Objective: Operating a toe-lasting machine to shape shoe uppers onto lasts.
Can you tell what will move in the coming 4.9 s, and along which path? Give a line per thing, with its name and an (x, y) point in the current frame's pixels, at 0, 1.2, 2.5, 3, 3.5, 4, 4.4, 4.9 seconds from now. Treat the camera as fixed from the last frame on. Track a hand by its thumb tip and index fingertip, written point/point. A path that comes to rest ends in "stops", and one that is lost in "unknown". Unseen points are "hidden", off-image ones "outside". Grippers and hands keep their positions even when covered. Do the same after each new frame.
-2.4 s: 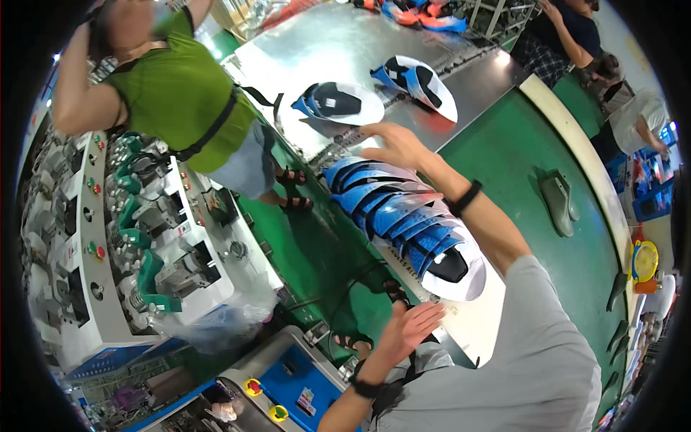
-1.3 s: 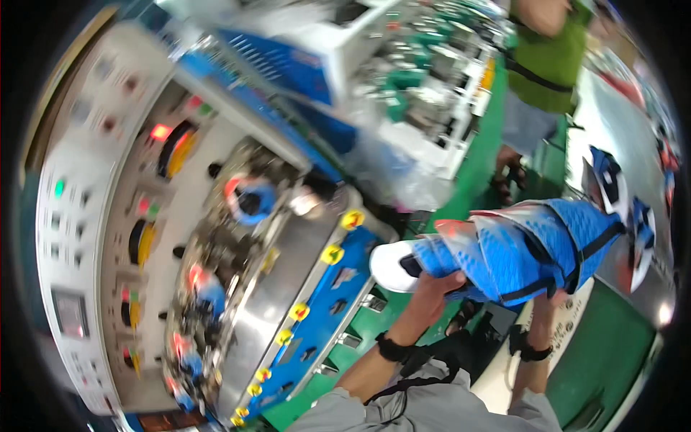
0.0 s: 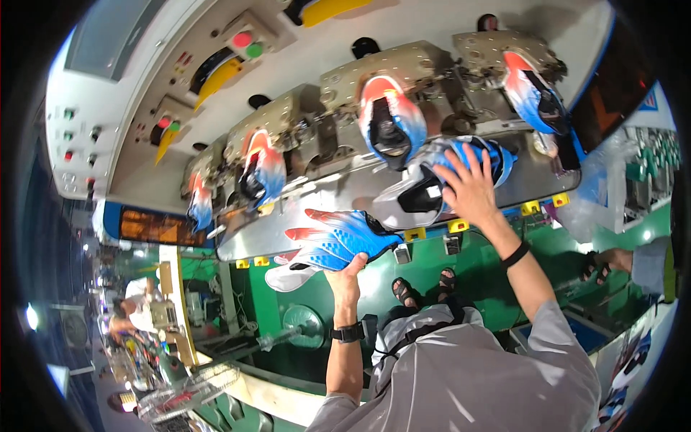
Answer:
blue and coral shoe upper: hidden hidden hidden hidden (169, 256) (199, 102) (203, 82) (206, 79)
left hand: (364, 252)/(350, 240) (248, 313)/(244, 283) (164, 298)/(161, 273) (168, 297)/(163, 274) (179, 286)/(175, 256) (187, 272)/(186, 241) (181, 276)/(186, 250) (174, 272)/(180, 248)
right hand: (447, 189)/(439, 170) (241, 326)/(247, 303) (155, 149)/(149, 143) (194, 115)/(204, 117) (165, 286)/(157, 261) (210, 119)/(200, 116) (199, 80)/(194, 72) (261, 52)/(270, 57)

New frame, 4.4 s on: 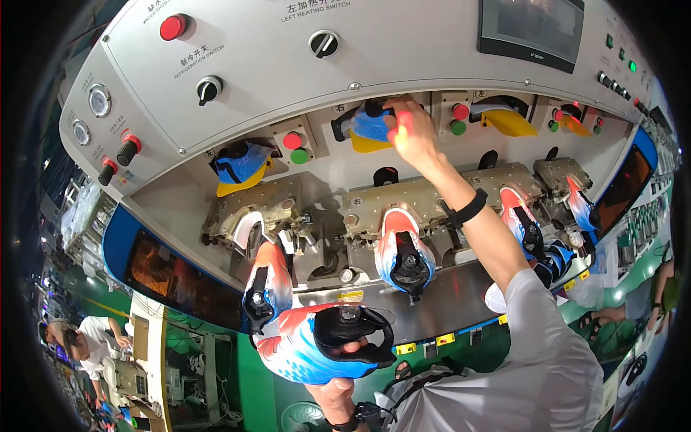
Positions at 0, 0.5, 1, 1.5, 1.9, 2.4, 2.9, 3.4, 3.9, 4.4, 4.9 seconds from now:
blue and coral shoe upper: hidden hidden (459, 302) (544, 130) (519, 107) (524, 137) (502, 111) (509, 112) stops
blue and coral shoe upper: hidden hidden hidden (505, 278) (478, 296) (496, 300) (490, 306) (486, 303) (554, 232) (611, 139) (579, 117)
blue and coral shoe upper: (521, 221) (521, 221) (521, 221) (521, 221) (521, 221) (521, 221) (521, 221) (521, 221) (521, 221) (521, 221) (494, 232)
left hand: (349, 386)/(334, 344) (347, 381)/(332, 341) (495, 335)/(444, 297) (520, 302)/(493, 278) (488, 331)/(471, 297) (511, 333)/(493, 301) (502, 345)/(487, 305) (507, 342)/(481, 301) (575, 261)/(550, 235) (518, 239)/(510, 243) (494, 252)/(489, 258)
right hand: (391, 119)/(390, 105) (443, 129)/(445, 137) (536, 332)/(521, 283) (553, 146)/(559, 138) (535, 112)/(538, 104) (544, 163)/(546, 155) (511, 108)/(511, 100) (541, 121)/(539, 128) (610, 205)/(587, 190) (607, 159)/(610, 154) (576, 118)/(576, 111)

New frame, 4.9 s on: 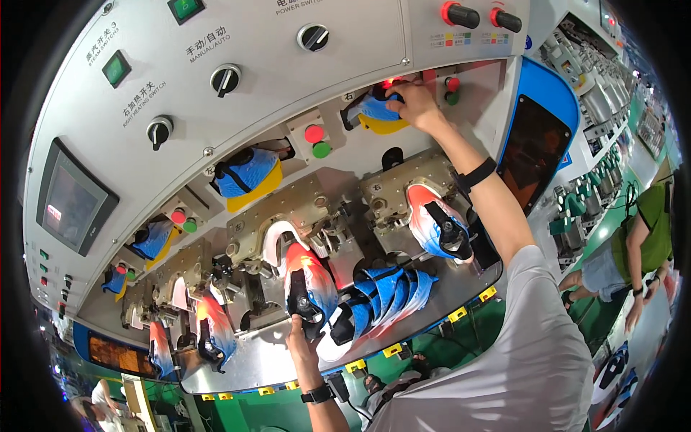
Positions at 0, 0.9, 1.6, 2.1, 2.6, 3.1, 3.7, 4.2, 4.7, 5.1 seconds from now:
blue and coral shoe upper: (161, 350) (161, 350) (161, 350) (161, 350) (153, 361) (217, 414) hidden hidden hidden hidden
blue and coral shoe upper: (215, 330) (215, 330) (207, 330) outside hidden hidden hidden hidden hidden hidden
blue and coral shoe upper: (309, 287) (298, 351) outside outside outside (221, 417) (300, 420) outside outside outside
blue and coral shoe upper: (438, 222) (438, 222) (438, 222) (438, 222) (438, 222) (438, 222) (422, 234) outside hidden hidden
left hand: (293, 317)/(304, 317) (276, 411)/(281, 380) outside outside outside outside/(235, 412) outside/(289, 425) outside unknown
right hand: (388, 105)/(389, 94) (430, 167)/(429, 166) (235, 372)/(215, 358) outside (166, 383)/(156, 374) outside (432, 270)/(436, 256) outside outside outside

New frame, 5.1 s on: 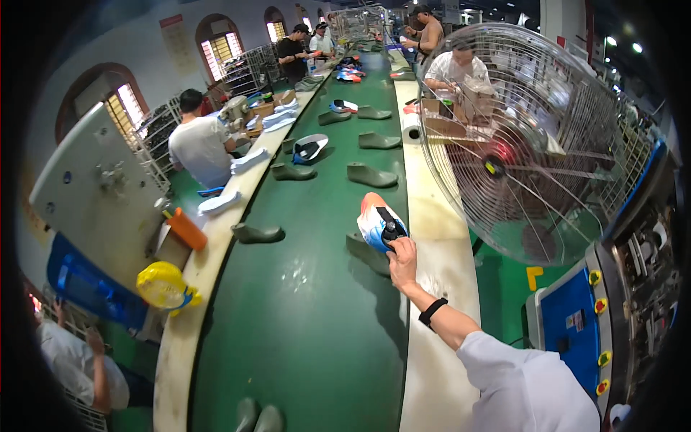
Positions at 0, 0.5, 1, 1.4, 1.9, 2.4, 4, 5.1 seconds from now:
blue and coral shoe upper: hidden hidden (297, 313) (338, 158) (378, 146) (378, 146) hidden hidden
blue and coral shoe upper: outside (328, 344) (291, 348) (297, 332) (314, 310) (321, 322) hidden hidden
blue and coral shoe upper: (381, 224) (361, 110) (358, 113) (358, 113) (358, 113) (358, 113) hidden hidden
left hand: (332, 416)/(325, 405) (319, 356)/(324, 353) (321, 371)/(321, 367) (319, 333)/(309, 332) (331, 306)/(310, 307) (308, 338)/(321, 324) (486, 400)/(487, 398) (613, 284)/(611, 292)
right hand: (391, 253)/(391, 244) (367, 143)/(372, 126) (334, 320)/(322, 299) (354, 175)/(354, 167) (340, 260)/(329, 250) (380, 221)/(377, 211) (527, 418)/(524, 413) unknown

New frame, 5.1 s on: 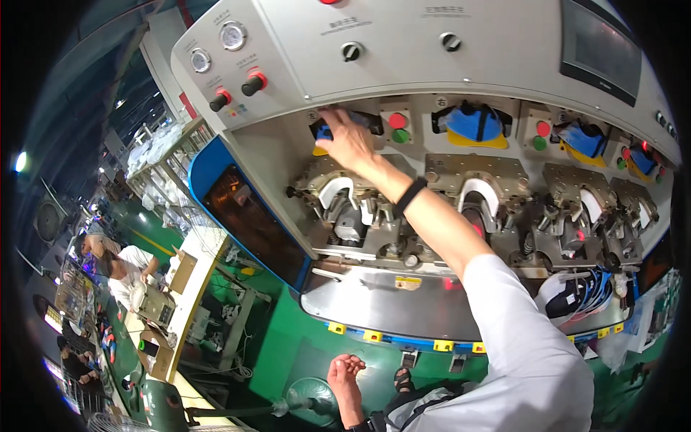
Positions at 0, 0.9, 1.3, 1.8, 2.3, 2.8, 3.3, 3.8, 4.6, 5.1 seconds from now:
blue and coral shoe upper: (327, 131) (409, 220) (394, 281) (345, 259) (343, 243) (343, 245) stops
left hand: (338, 360)/(349, 357) (353, 317)/(378, 305) (356, 293)/(369, 285) (322, 258)/(330, 259) (320, 240)/(326, 242) stops
right hand: (320, 139)/(324, 113) (478, 246)/(465, 240) (422, 337)/(422, 328) (372, 268)/(370, 279) (368, 250)/(364, 260) stops

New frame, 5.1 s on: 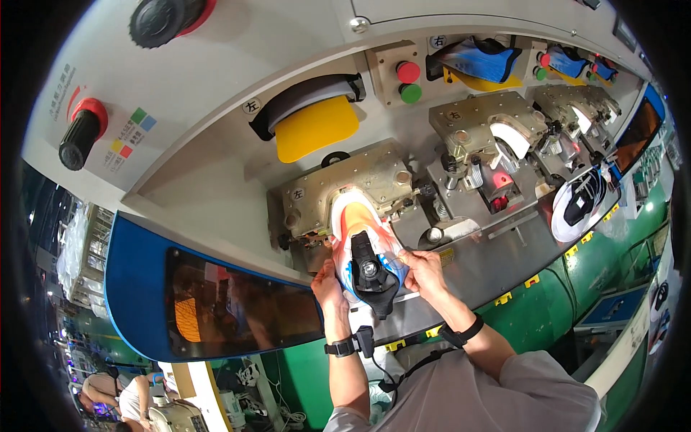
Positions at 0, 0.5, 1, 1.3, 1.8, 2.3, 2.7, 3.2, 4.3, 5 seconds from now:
blue and coral shoe upper: (477, 59) (477, 59) (477, 59) (485, 63) (492, 232) (490, 201) (488, 202) (487, 202) (482, 205) (518, 196)
left hand: (327, 259)/(335, 257) (332, 259)/(340, 262) (311, 308)/(320, 304) (438, 289)/(440, 274) (478, 244)/(484, 232) (465, 207)/(469, 204) (465, 207)/(468, 204) (463, 208)/(467, 206) (459, 210)/(461, 204) (536, 246)/(529, 252)
right hand: (401, 249)/(400, 260) (399, 252)/(398, 262) (516, 121)/(520, 105) (516, 78)/(513, 66) (580, 249)/(575, 236) (529, 194)/(526, 208) (523, 194)/(524, 210) (522, 196)/(522, 209) (517, 200)/(515, 211) (578, 61)/(578, 49)

